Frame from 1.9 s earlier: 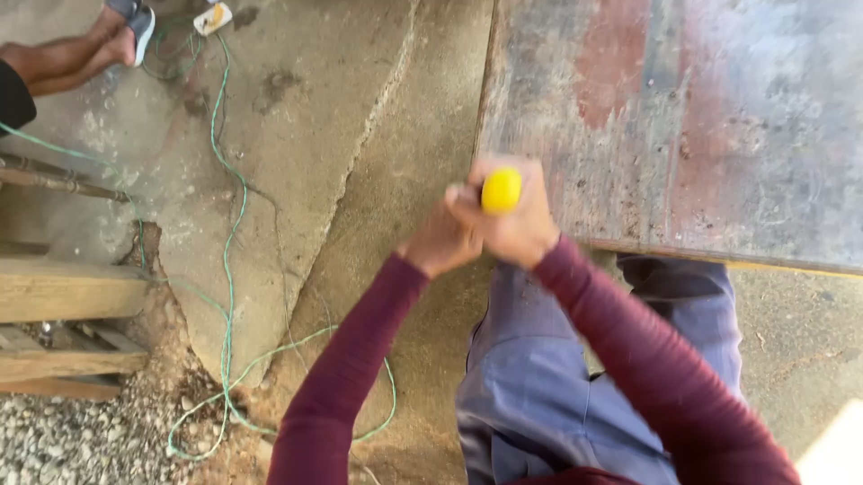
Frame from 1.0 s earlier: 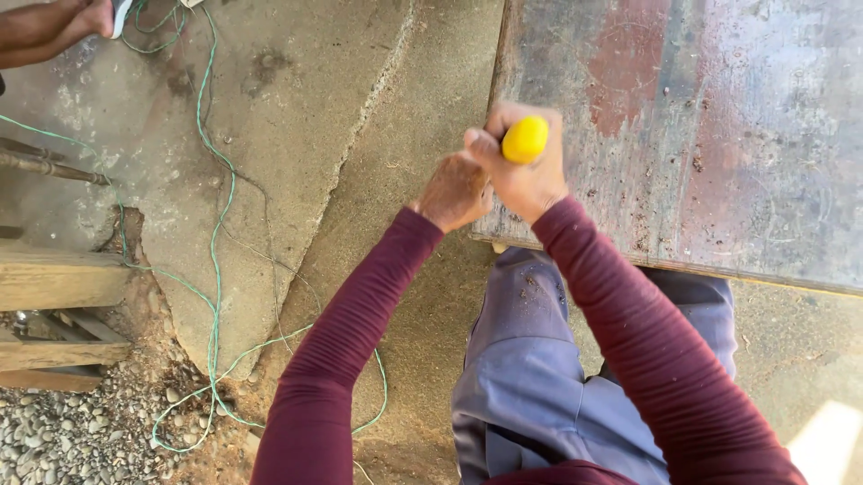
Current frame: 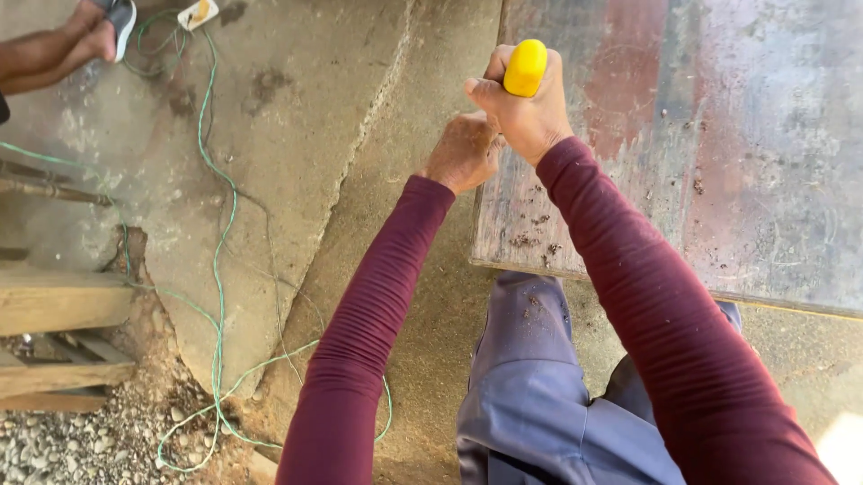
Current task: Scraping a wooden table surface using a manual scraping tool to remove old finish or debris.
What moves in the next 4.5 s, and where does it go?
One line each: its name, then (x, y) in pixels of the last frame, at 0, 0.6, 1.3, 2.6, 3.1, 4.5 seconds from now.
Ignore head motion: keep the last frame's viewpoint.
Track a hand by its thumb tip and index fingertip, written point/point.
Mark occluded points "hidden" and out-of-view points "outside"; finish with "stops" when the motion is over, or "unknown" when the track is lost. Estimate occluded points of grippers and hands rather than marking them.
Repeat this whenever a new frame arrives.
yellow-handled scraping chisel: (522, 75) (478, 204) (496, 117) (534, 105) (549, 144) (516, 163)
left hand: (501, 140)/(497, 134) (469, 244)/(480, 223) (509, 147)/(501, 143) (523, 153)/(507, 152) (521, 190)/(514, 183) (495, 198)/(503, 197)
right hand: (471, 90)/(495, 106) (439, 219)/(465, 230) (458, 76)/(458, 108) (515, 69)/(513, 111) (546, 105)/(530, 146) (504, 131)/(504, 167)

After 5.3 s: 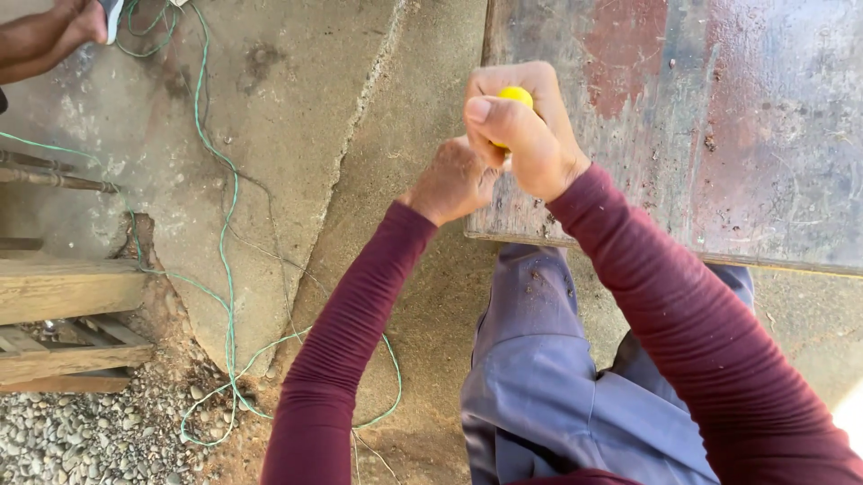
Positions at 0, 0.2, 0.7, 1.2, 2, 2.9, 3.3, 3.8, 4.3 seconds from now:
yellow-handled scraping chisel: (510, 119) (514, 72) (527, 83) (513, 67) (502, 71) (413, 320) (319, 405) (260, 449) (360, 240)
left hand: (494, 163)/(501, 160) (515, 113)/(504, 114) (525, 120)/(519, 117) (520, 110)/(508, 113) (508, 113)/(504, 108) (450, 326)/(451, 313) (387, 378)/(389, 363) (349, 403)/(352, 387) (437, 230)/(439, 221)
right hand: (476, 91)/(490, 132) (488, 38)/(503, 81) (503, 37)/(511, 81) (486, 35)/(504, 75) (477, 44)/(497, 88) (479, 356)/(423, 315) (580, 173)/(623, 114) (450, 286)/(445, 239) (500, 345)/(495, 313)

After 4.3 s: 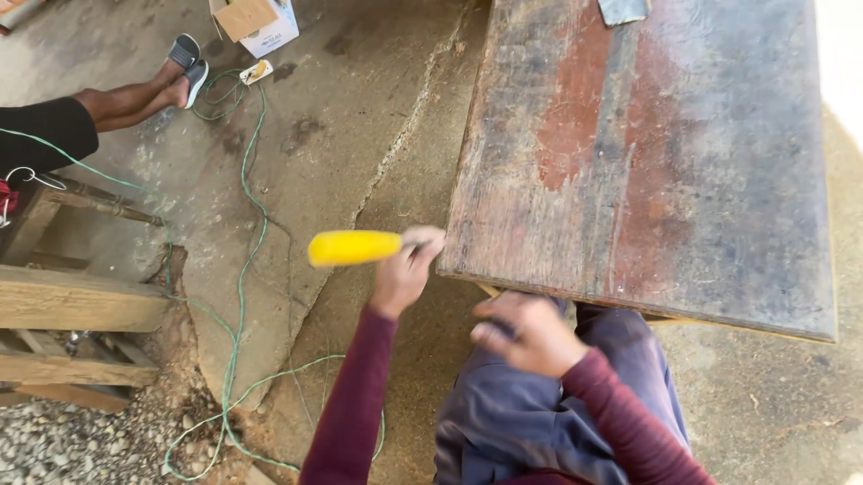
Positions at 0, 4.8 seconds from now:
yellow-handled scraping chisel: (375, 245) (431, 265)
left hand: (437, 243)/(440, 237) (474, 242)/(473, 238)

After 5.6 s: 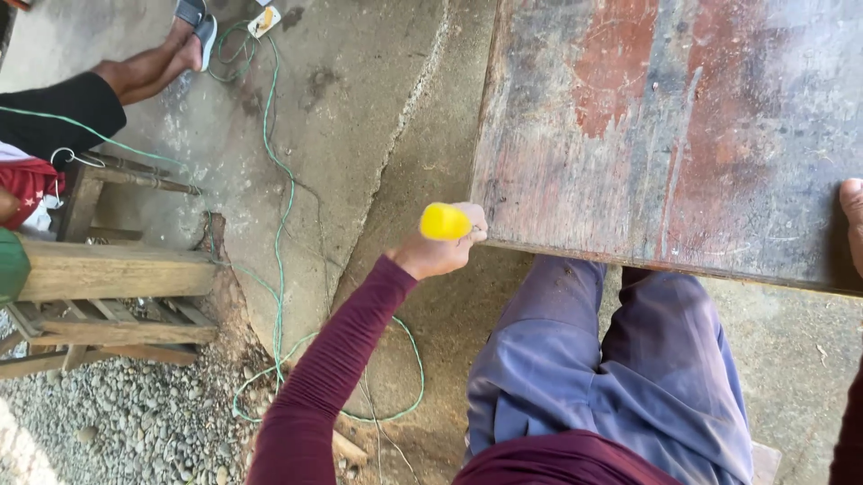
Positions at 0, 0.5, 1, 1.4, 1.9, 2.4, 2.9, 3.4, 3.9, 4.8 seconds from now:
yellow-handled scraping chisel: (448, 222) (474, 143) (457, 229) (444, 231) (402, 278) (443, 260) (575, 213) (557, 208) (659, 114) (671, 43)
left hand: (472, 221)/(474, 229) (499, 171)/(499, 156) (478, 244)/(480, 239) (452, 235)/(465, 230) (435, 226)/(458, 220) (479, 243)/(495, 228) (550, 234)/(550, 224) (532, 259)/(534, 244) (645, 168)/(623, 172) (642, 103)/(633, 95)

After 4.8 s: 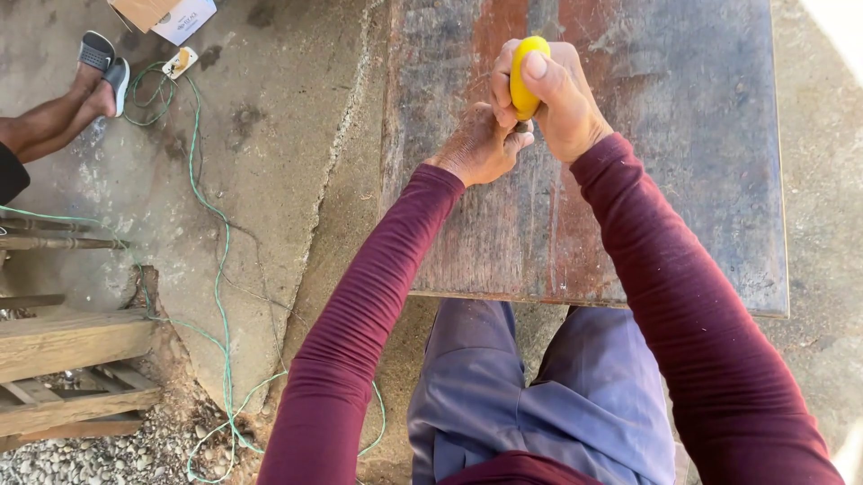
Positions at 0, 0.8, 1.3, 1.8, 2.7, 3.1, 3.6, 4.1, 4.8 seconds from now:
yellow-handled scraping chisel: (526, 92) (500, 247) (518, 94) (532, 69) (541, 189) (507, 225) (540, 59) (529, 127) (536, 145)
left hand: (528, 136)/(521, 129) (511, 258)/(511, 240) (530, 160)/(533, 133) (521, 128)/(523, 110) (527, 222)/(532, 206) (516, 240)/(531, 220) (525, 125)/(524, 126) (519, 194)/(517, 193) (518, 176)/(514, 166)
right hand: (534, 65)/(506, 98) (487, 280)/(492, 255) (485, 120)/(506, 108) (479, 84)/(507, 91) (483, 185)/(522, 205) (470, 216)/(500, 223) (491, 57)/(497, 53) (478, 141)/(502, 151) (469, 166)/(500, 173)

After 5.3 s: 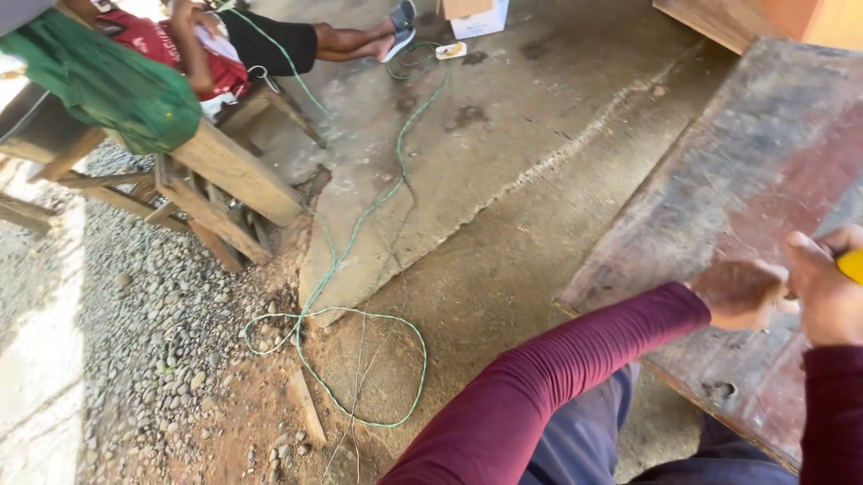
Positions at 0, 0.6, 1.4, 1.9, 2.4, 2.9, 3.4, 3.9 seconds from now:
yellow-handled scraping chisel: (847, 268) (785, 353) outside (852, 188) (779, 345) outside outside outside
left hand: (772, 310)/(790, 299) (726, 366)/(725, 354) (792, 220)/(787, 214) (765, 247)/(775, 235) (717, 351)/(746, 343) (801, 227)/(795, 222) (779, 229)/(793, 220) (768, 265)/(773, 262)
right hand: (791, 248)/(808, 270) (735, 324)/(759, 342) (817, 149)/(843, 172) (812, 165)/(842, 192) (733, 304)/(760, 328) (845, 149)/(862, 175) (833, 152)/outside (819, 188)/(849, 210)

